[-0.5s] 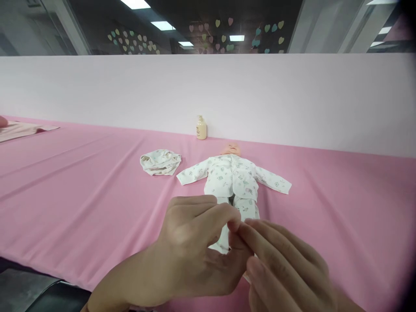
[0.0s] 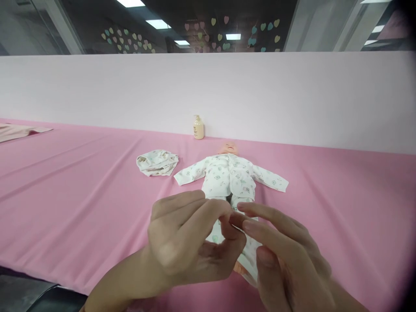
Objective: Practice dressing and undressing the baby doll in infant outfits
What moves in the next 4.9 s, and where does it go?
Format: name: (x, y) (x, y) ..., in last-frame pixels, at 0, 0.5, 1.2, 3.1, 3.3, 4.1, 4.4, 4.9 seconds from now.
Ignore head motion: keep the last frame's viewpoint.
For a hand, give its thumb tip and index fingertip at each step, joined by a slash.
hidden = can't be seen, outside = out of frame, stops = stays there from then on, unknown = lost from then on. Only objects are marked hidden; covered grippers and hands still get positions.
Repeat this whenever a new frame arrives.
left hand: (222, 214)/(226, 226) (204, 239)/(199, 288) (215, 228)/(223, 255) (187, 245)/(173, 288) (197, 233)/(183, 281) unknown
right hand: (264, 239)/(240, 238) (256, 231)/(249, 219) (265, 237)/(262, 220) unknown

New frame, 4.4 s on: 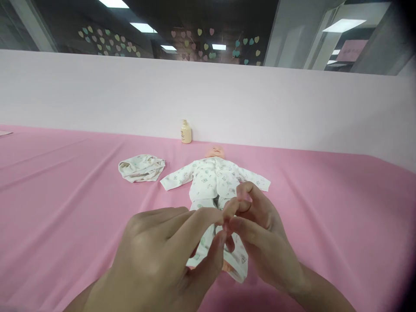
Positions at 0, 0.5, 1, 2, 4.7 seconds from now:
left hand: (211, 234)/(217, 229) (212, 232)/(223, 234) (209, 251)/(214, 261) (223, 258)/(231, 249) outside
right hand: (226, 221)/(241, 208) (235, 213)/(233, 200) (227, 216)/(218, 214) (231, 204)/(208, 217) outside

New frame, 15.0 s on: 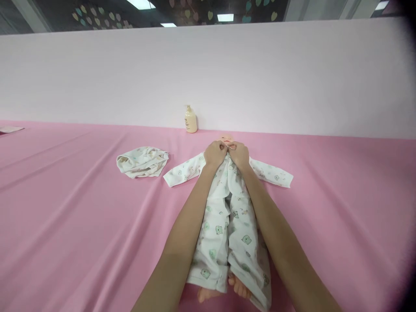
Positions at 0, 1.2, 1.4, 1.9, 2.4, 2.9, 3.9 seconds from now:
left hand: (224, 147)/(225, 149) (227, 147)/(226, 142) (228, 156)/(229, 147) (224, 150)/(231, 138) (229, 158)/(228, 146) (224, 164)/(232, 153) (224, 164)/(237, 153)
right hand: (229, 148)/(227, 146) (236, 154)/(232, 155) (234, 159)/(231, 160) (234, 152)/(230, 153) (239, 162)/(239, 164) (232, 171)/(231, 170) (237, 170)/(234, 167)

